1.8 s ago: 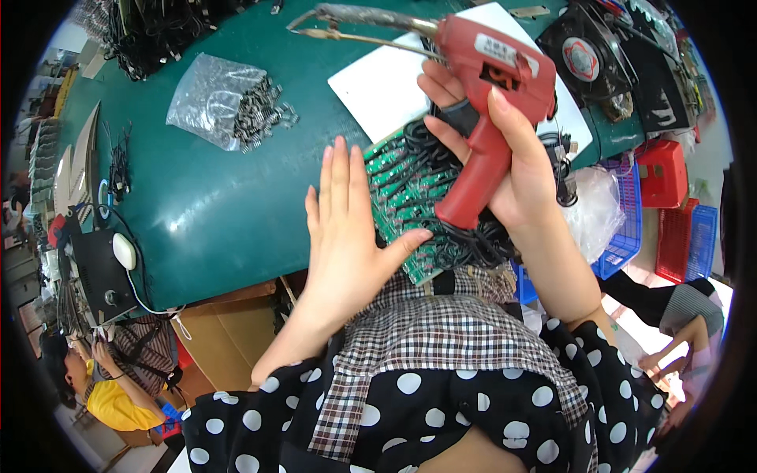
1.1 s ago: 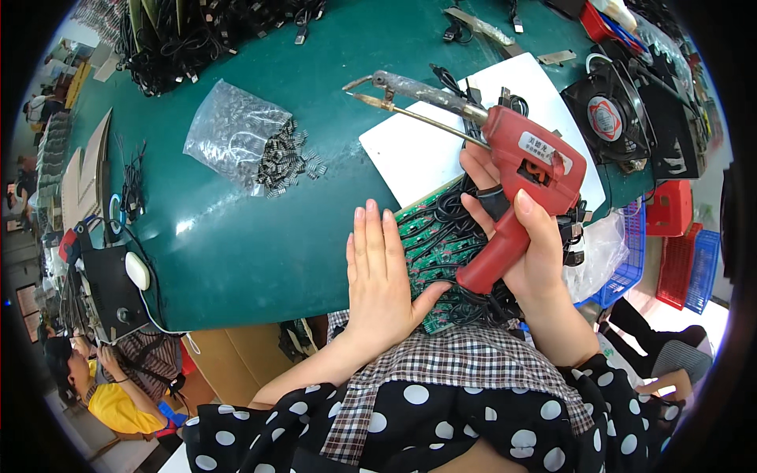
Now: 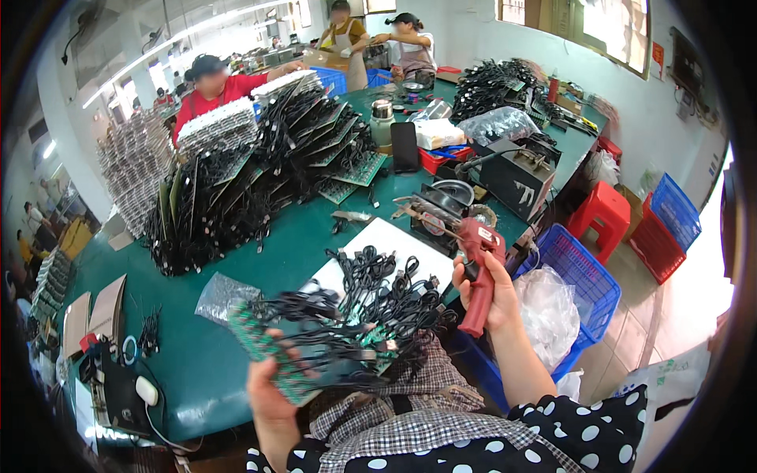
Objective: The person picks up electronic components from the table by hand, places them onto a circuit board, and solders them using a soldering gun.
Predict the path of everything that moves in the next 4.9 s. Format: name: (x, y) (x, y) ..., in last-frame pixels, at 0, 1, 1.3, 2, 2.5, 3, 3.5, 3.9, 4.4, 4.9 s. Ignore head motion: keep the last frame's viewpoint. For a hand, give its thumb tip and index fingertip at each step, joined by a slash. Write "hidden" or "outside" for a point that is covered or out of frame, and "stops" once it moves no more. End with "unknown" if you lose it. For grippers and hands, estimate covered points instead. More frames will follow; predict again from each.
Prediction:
red soldering gun: (478, 251) (483, 267) (488, 286) (447, 317) (433, 329) (446, 341) (445, 340) (446, 343) (464, 357) (458, 357)
small metal pin connector: hidden hidden (274, 318) (319, 331) (328, 327) stops
left hand: (268, 366)/(271, 337) (276, 339)/(270, 326) (278, 323)/(273, 317) (317, 336)/(321, 332) (331, 337)/(326, 325) (334, 338)/(327, 326) (334, 338)/(324, 324) stops
right hand: (490, 253)/(463, 248) (495, 276)/(472, 269) (495, 304)/(479, 293) (442, 339)/(441, 322) (424, 351)/(421, 347) (429, 376)/(430, 363) (430, 374)/(431, 355) (432, 373)/(434, 355) (450, 395)/(443, 374) (444, 394)/(441, 360)

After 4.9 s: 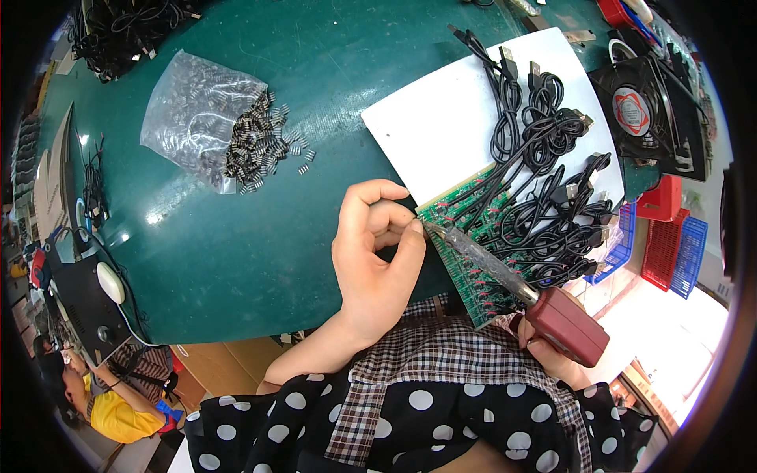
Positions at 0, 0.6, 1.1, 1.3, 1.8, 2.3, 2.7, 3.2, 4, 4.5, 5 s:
red soldering gun: (554, 315) (554, 310) (569, 308) (568, 308) (574, 307) (573, 306) (566, 310) (559, 312) (561, 320) (561, 318) (568, 315)
small metal pin connector: hidden hidden hidden hidden (311, 147) (421, 243) (425, 235) stops
small metal pin connector: hidden hidden hidden hidden hidden (296, 171) (296, 171) (296, 171) (296, 171) (300, 172) (378, 228)
left hand: (410, 225)/(396, 193) (301, 177)/(292, 155) (297, 183)/(295, 159) (302, 175)/(298, 156) (301, 155)/(301, 145) (409, 247)/(414, 232) (417, 240)/(416, 220) (417, 237)/(407, 225) (416, 237)/(407, 226) (302, 181)/(291, 173) (374, 233)/(379, 222)
right hand: (517, 353)/(532, 297) (522, 348)/(524, 312) (547, 347)/(532, 309) (544, 351)/(532, 305) (549, 348)/(538, 304) (548, 353)/(540, 304) (537, 352)/(530, 314) (524, 352)/(523, 321) (527, 356)/(526, 323) (526, 354)/(528, 323) (540, 359)/(533, 322)

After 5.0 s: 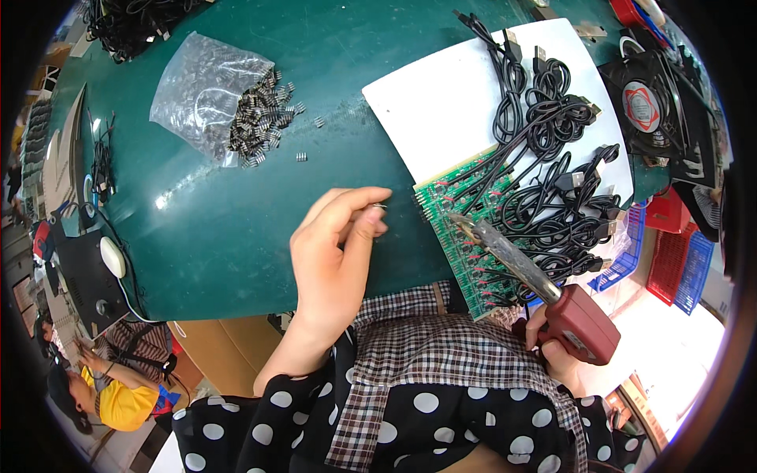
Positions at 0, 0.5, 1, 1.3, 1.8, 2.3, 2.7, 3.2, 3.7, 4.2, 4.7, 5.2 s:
red soldering gun: (571, 312) (574, 311) (573, 312) (573, 312) (569, 315) (562, 316) (555, 327) (557, 323) (564, 323) (558, 325) (565, 321) (568, 320)
small metal pin connector: (378, 207) (402, 220) (426, 235) (430, 232) (432, 228) stops
small metal pin connector: (302, 156) (302, 156) (302, 156) (302, 156) (302, 156) (302, 156) (302, 156) (302, 156) (302, 156) (309, 163) (302, 159) (401, 230)
left hand: (375, 212)/(380, 201) (336, 215)/(346, 201) (418, 240)/(422, 225) (419, 235)/(422, 224) (424, 232)/(417, 219) (423, 233)/(417, 224) (423, 232)/(415, 224) (422, 229)/(415, 220) (416, 227)/(412, 206) (305, 173)/(301, 160) (295, 173)/(290, 150) (389, 232)/(392, 217)
right hand: (540, 356)/(535, 318) (541, 355)/(539, 311) (538, 357)/(537, 311) (538, 356)/(536, 313) (534, 357)/(533, 314) (530, 358)/(527, 329) (516, 360)/(536, 309) (525, 358)/(533, 310) (518, 358)/(526, 332) (521, 363)/(533, 312) (531, 360)/(532, 319) (534, 358)/(534, 319)

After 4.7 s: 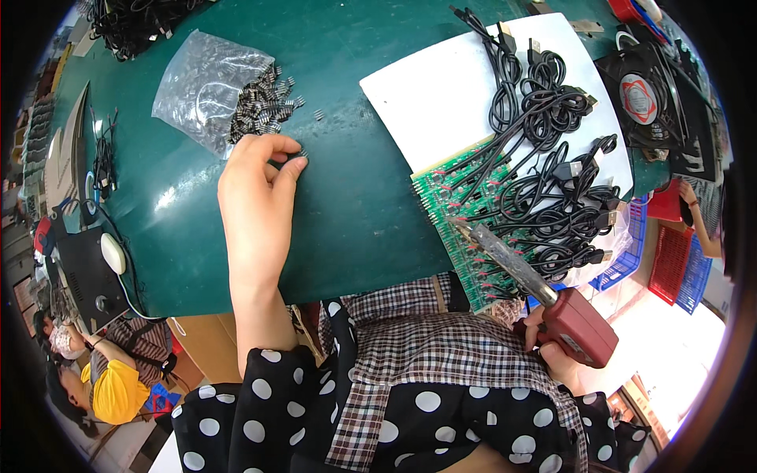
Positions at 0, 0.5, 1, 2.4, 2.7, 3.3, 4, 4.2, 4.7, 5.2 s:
small metal pin connector: (302, 153) (401, 221) (435, 233) stops
small metal pin connector: hidden hidden hidden hidden hidden hidden hidden (314, 106) (334, 123) (360, 194)
left hand: (295, 166)/(290, 143) (389, 223)/(391, 209) (426, 235)/(410, 213) (424, 233)/(416, 210) unknown

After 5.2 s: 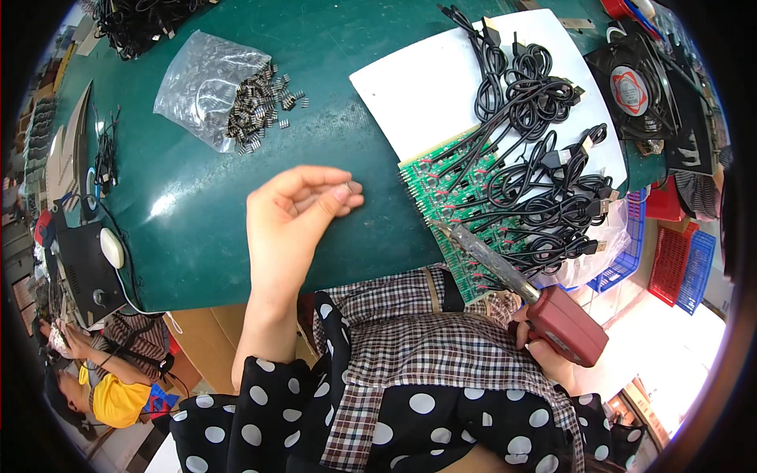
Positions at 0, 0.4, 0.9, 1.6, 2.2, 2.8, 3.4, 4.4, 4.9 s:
red soldering gun: (554, 315) (567, 314) (565, 318) (561, 318) (556, 319) (555, 324) (563, 320) stops
small metal pin connector: (352, 187) (426, 245) (430, 234) stops
small metal pin connector: hidden hidden hidden hidden hidden hidden hidden (321, 152) (436, 259)
left hand: (341, 189)/(344, 176) (417, 245)/(420, 237) (421, 239)/(420, 220) (422, 239)/(414, 221) (423, 237)/(413, 222) (421, 236)/(414, 221) (301, 137)/(285, 107) (306, 155)/(304, 145) (426, 262)/(432, 248)
right hand: (522, 352)/(530, 303) (532, 352)/(532, 312) (532, 356)/(529, 312) (528, 358)/(530, 301) (523, 356)/(529, 310) (525, 357)/(526, 325) (532, 356)/(529, 321) (537, 357)/(535, 317) (536, 358)/(530, 326)

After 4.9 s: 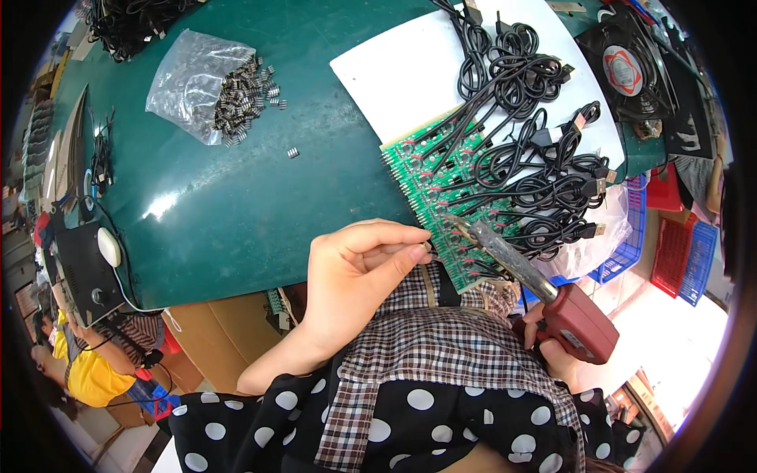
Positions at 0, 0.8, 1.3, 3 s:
red soldering gun: (569, 313) (563, 317) (560, 315) (557, 323)
left hand: (416, 250)/(422, 234) (417, 240)/(411, 210) (416, 240)/(407, 208) unknown
right hand: (537, 350)/(529, 317) (531, 353)/(525, 325) (521, 353)/(524, 316) (525, 358)/(527, 325)

